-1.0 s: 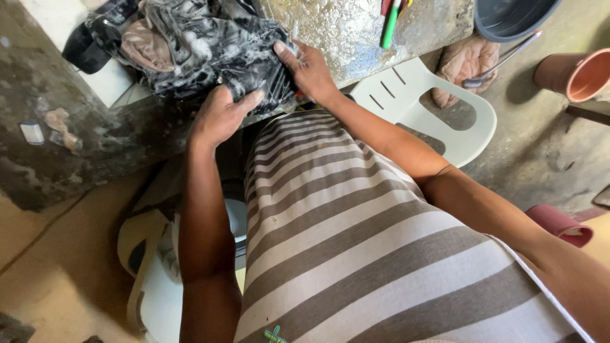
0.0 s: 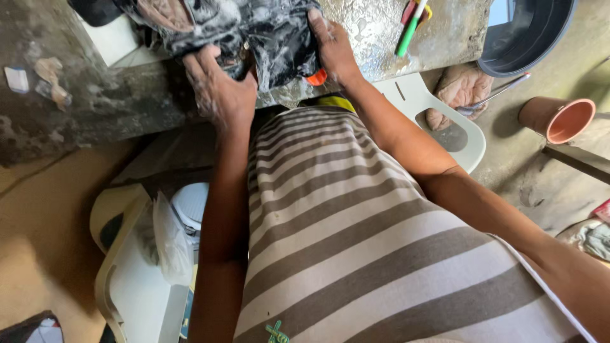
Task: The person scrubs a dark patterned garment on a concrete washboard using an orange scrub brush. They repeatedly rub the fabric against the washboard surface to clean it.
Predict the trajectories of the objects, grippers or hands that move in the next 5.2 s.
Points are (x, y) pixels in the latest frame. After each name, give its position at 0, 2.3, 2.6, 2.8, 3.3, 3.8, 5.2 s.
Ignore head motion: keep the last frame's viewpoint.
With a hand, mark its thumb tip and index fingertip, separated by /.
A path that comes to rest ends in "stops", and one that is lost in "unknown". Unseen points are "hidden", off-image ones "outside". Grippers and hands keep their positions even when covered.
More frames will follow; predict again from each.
dark soapy patterned garment with straps: (238, 36) (218, 49) (222, 55) (211, 54) (229, 64) (215, 75) (222, 97)
left hand: (246, 69)/(215, 55) (207, 102)/(186, 85) (201, 83)/(186, 74) (246, 75)/(213, 64) (196, 58)/(173, 38) (176, 84)/(155, 66) (216, 150)/(236, 144)

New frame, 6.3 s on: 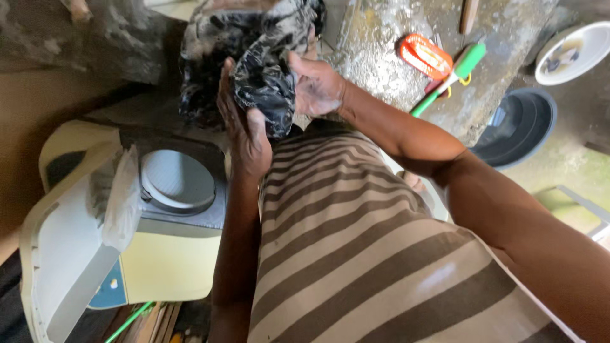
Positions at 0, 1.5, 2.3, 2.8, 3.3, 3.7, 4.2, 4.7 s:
dark soapy patterned garment with straps: (250, 65) (251, 41) (248, 43) (252, 34) (268, 40) (284, 40) (280, 41) (265, 43)
orange scrub brush: (425, 56) (425, 56) (425, 56) (425, 56) (425, 56) (425, 56) (425, 45) (287, 48)
left hand: (249, 107)/(229, 64) (216, 77)/(230, 76) (176, 65)/(188, 57) (248, 63)/(237, 61) (255, 97)/(200, 64) (227, 71)/(203, 58) (262, 93)/(236, 77) (272, 101)/(255, 102)
right hand: (289, 45)/(254, 71) (273, 99)/(278, 90) (293, 52)/(298, 54) (276, 93)/(300, 37) (339, 15)/(334, 15) (364, 41)/(370, 25) (423, 49)/(428, 28) (262, 60)/(270, 41)

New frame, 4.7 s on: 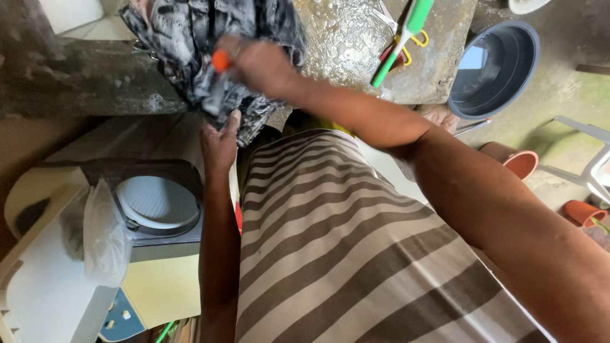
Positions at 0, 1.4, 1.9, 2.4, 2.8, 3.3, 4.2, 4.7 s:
dark soapy patterned garment with straps: (217, 55) (175, 71) (160, 51) (170, 52) (178, 51) (159, 81) (118, 81) (126, 23)
orange scrub brush: (225, 61) (232, 148) (211, 141) (230, 128) (248, 115) (257, 22) outside (249, 48)
left hand: (238, 111)/(224, 115) (121, 109)/(107, 107) (205, 94)/(187, 81) (209, 113)/(190, 100) (213, 107)/(205, 95) (127, 144)/(127, 125) outside (179, 37)/(151, 8)
right hand: (212, 76)/(214, 54) (234, 137)/(248, 110) (223, 138)/(217, 116) (241, 124)/(225, 92) (246, 113)/(233, 77) (247, 46)/outside outside outside

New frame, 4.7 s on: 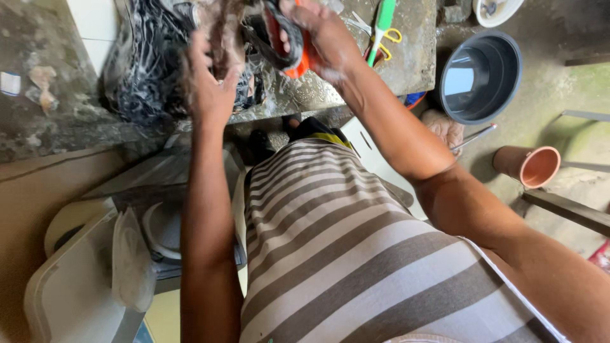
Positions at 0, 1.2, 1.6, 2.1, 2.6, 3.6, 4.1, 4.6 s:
dark soapy patterned garment with straps: (181, 59) (192, 71) (187, 76) (196, 80) (186, 81) (194, 79) (187, 88) (178, 89)
orange scrub brush: (289, 43) (384, 49) (262, 75) (335, 57) (263, 71) (331, 47) (273, 39) (189, 28)
left hand: (220, 68)/(198, 48) (240, 77)/(231, 70) (254, 87)/(240, 79) (255, 91)/(243, 88) (249, 83)/(243, 83) (250, 90)/(245, 91) (252, 99)/(249, 105) (248, 85)/(244, 92)
right hand: (295, 9)/(288, 18) (360, 50)/(376, 48) (263, 78)/(269, 64) (309, 57)/(321, 57) (278, 73)/(296, 72) (325, 48)/(340, 36) unknown

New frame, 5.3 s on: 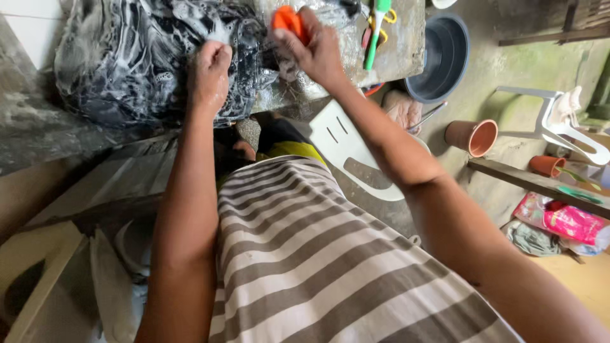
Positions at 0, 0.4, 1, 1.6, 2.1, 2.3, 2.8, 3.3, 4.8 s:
dark soapy patterned garment with straps: (157, 59) (150, 57) (152, 67) (148, 52) (157, 61) (150, 61) (143, 66) (136, 61) (151, 64)
orange scrub brush: (289, 25) (266, 41) (244, 85) (257, 44) (290, 13) (259, 36) (263, 35) (268, 31) hidden
left hand: (224, 42)/(224, 49) (182, 46)/(209, 43) (137, 46)/(211, 32) (227, 70)/(199, 47) (222, 73)/(199, 55) (222, 75)/(201, 61) (212, 52)/(206, 69) (212, 49)/(204, 59) (202, 78)/(192, 91)
right hand: (265, 37)/(280, 25) (261, 59)/(263, 45) (244, 108)/(235, 93) (252, 63)/(259, 59) (264, 26)/(271, 24) (258, 47)/(264, 32) (250, 54)/(261, 35) (249, 50)/(264, 33) (259, 15)/(265, 11)

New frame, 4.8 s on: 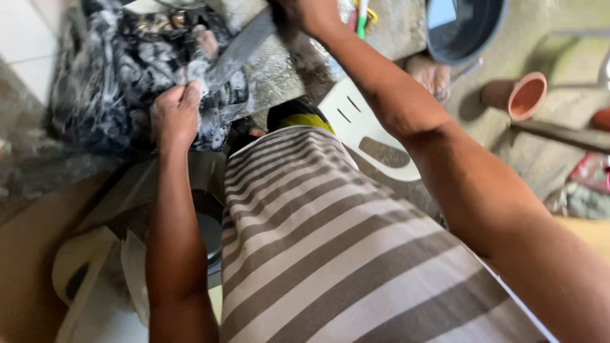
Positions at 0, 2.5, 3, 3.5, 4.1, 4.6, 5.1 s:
dark soapy patterned garment with straps: (148, 81) (148, 88) (153, 104) (148, 104) (163, 92) (173, 99) (171, 96)
orange scrub brush: hidden (309, 21) hidden hidden (277, 68) (316, 17) outside
left hand: (196, 88)/(190, 101) (299, 72)/(297, 65) (289, 74)/(261, 64) (279, 75)/(258, 73) (281, 81)/(267, 85) (285, 85)/(274, 90) (291, 91)/(278, 94)
right hand: (245, 17)/(251, 12) (310, 3)/(315, 12) unknown

